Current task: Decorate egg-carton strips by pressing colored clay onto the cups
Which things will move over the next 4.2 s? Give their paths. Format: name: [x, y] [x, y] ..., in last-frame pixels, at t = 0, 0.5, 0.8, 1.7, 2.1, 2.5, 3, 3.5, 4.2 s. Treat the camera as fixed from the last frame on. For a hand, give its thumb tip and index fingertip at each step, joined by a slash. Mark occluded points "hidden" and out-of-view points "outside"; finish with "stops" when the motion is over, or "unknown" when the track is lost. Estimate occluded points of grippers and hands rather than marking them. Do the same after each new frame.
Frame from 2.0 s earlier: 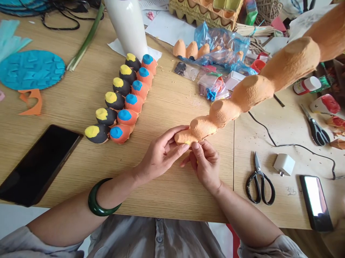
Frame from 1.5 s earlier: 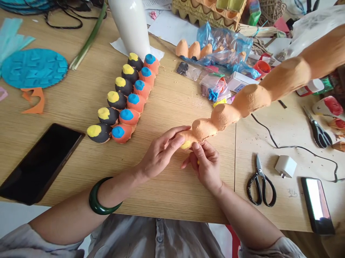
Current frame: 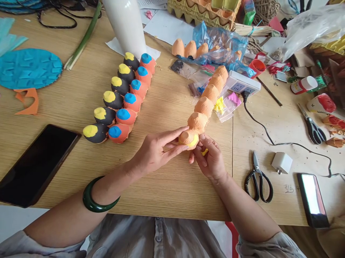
plain orange egg-carton strip: [208, 100] [184, 100] [198, 94] [202, 92] [201, 90] [198, 93] [199, 101] [200, 99] [196, 103]
left hand: [189, 147]/[192, 129] [188, 148]/[193, 136] [188, 142]/[188, 134] [190, 145]/[190, 156] [191, 148]/[192, 158] [190, 149]/[192, 152] [186, 140]/[186, 148] [181, 130]/[182, 148] [186, 146]/[171, 147]
right hand: [199, 133]/[196, 146] [204, 132]/[199, 143] [203, 133]/[201, 143] [199, 135]/[192, 142] [200, 136]/[194, 144] [199, 135]/[195, 144] [199, 134]/[195, 144] [198, 133]/[194, 144] [195, 132]/[191, 137]

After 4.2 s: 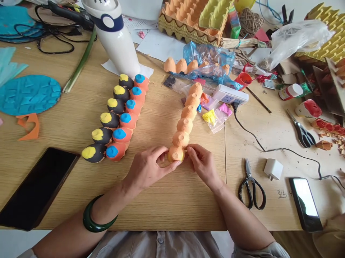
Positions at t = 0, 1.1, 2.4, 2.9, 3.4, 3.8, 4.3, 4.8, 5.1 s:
small piece of yellow clay: hidden hidden [181, 161] [183, 159] [185, 161] [188, 154] [185, 163] [183, 149] [182, 151]
left hand: [179, 160]/[166, 162] [180, 159]/[179, 159] [176, 158]/[177, 160] [178, 158]/[178, 159] [177, 157]/[176, 160] [174, 152]/[172, 160] [179, 159]/[174, 170] [169, 147]/[169, 150] [173, 150]/[175, 146]
right hand: [187, 146]/[184, 150] [179, 166]/[179, 144] [178, 163]/[180, 157] [180, 161]/[178, 159] [182, 160]/[178, 160] [190, 151]/[186, 152] [178, 165]/[178, 161] [185, 148]/[184, 154] [184, 149]/[184, 156]

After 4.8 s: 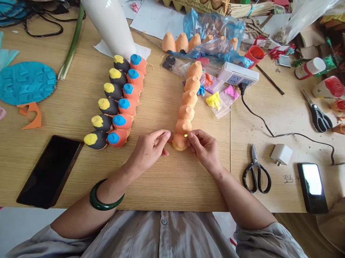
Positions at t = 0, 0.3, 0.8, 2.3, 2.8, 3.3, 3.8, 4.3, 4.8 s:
plain orange egg-carton strip: [188, 106] [189, 105] [191, 105] [191, 103] [198, 98] [211, 106] [202, 108] [190, 113] [186, 117]
small piece of yellow clay: [186, 135] [185, 136] [201, 150] hidden hidden hidden hidden [202, 147] hidden
left hand: [172, 133]/[172, 136] [175, 136]/[178, 132] [177, 141]/[179, 130] [179, 141]/[181, 128] [176, 143]/[180, 129] [178, 151]/[189, 138] [181, 156]/[192, 145] [183, 158]/[193, 150] [185, 159]/[191, 152]
right hand: [188, 132]/[187, 140] [187, 133]/[187, 141] [183, 143]/[181, 144] [195, 131]/[192, 129] [192, 137]/[193, 142] [205, 137]/[209, 149] [200, 141]/[207, 153] [187, 150]/[190, 158] [182, 151]/[186, 157]

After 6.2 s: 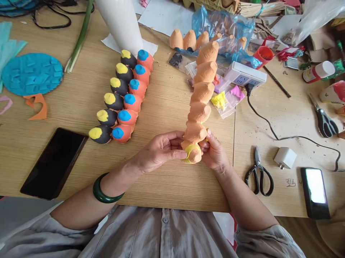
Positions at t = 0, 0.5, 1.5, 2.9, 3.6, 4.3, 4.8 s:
plain orange egg-carton strip: [201, 103] [207, 102] [193, 112] [194, 110] [202, 103] [202, 102] [213, 100]
left hand: [188, 153]/[195, 138] [189, 166]/[197, 144] [186, 165]/[196, 153] [190, 155]/[192, 150] [188, 157]/[195, 140] [185, 151]/[198, 138] [187, 161]/[197, 145]
right hand: [207, 128]/[208, 143] [211, 132]/[211, 148] [195, 149]/[193, 158] [191, 142]/[195, 156] [204, 132]/[207, 148] [208, 127]/[209, 144] [213, 135]/[211, 149]

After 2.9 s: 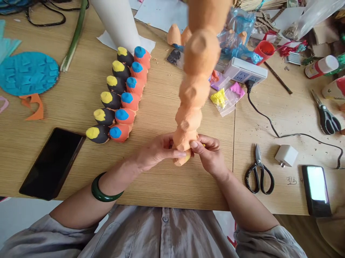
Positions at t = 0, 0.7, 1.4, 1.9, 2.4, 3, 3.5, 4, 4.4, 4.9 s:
plain orange egg-carton strip: [192, 108] [200, 100] [200, 99] [212, 97] [199, 105] [176, 118] [181, 112] [179, 111] [172, 116] [183, 109]
left hand: [188, 153]/[191, 149] [187, 156]/[194, 138] [183, 150]/[197, 137] [185, 160]/[196, 143] [185, 162]/[191, 155] [189, 165]/[191, 156] [190, 161]/[191, 152] [188, 162]/[191, 151] [186, 167]/[191, 155] [187, 156]/[192, 150]
right hand: [190, 141]/[194, 154] [203, 130]/[206, 147] [207, 125]/[208, 142] [211, 133]/[210, 148] [204, 144]/[199, 152] [188, 150]/[193, 160] [188, 143]/[194, 156] [184, 146]/[193, 157] [180, 149]/[186, 160] [186, 145]/[196, 157]

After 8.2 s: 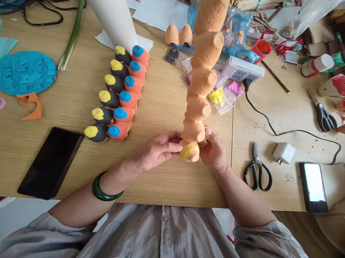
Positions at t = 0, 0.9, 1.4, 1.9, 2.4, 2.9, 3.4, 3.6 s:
plain orange egg-carton strip: [199, 97] [193, 99] [177, 109] [170, 113] [180, 107] [174, 110] [195, 99] [195, 98]
small piece of yellow clay: hidden hidden hidden [199, 145] hidden hidden hidden [205, 137]
left hand: [184, 146]/[192, 141] [189, 158]/[193, 143] [189, 161]/[189, 153] [188, 164]/[189, 156] [188, 160]/[189, 155] [191, 157]/[188, 154] [184, 152]/[193, 141] [187, 156]/[193, 142]
right hand: [205, 127]/[208, 144] [203, 129]/[205, 145] [191, 138]/[193, 150] [187, 141]/[192, 154] [193, 137]/[195, 151] [186, 138]/[191, 151] [202, 124]/[204, 141] [203, 123]/[204, 141]

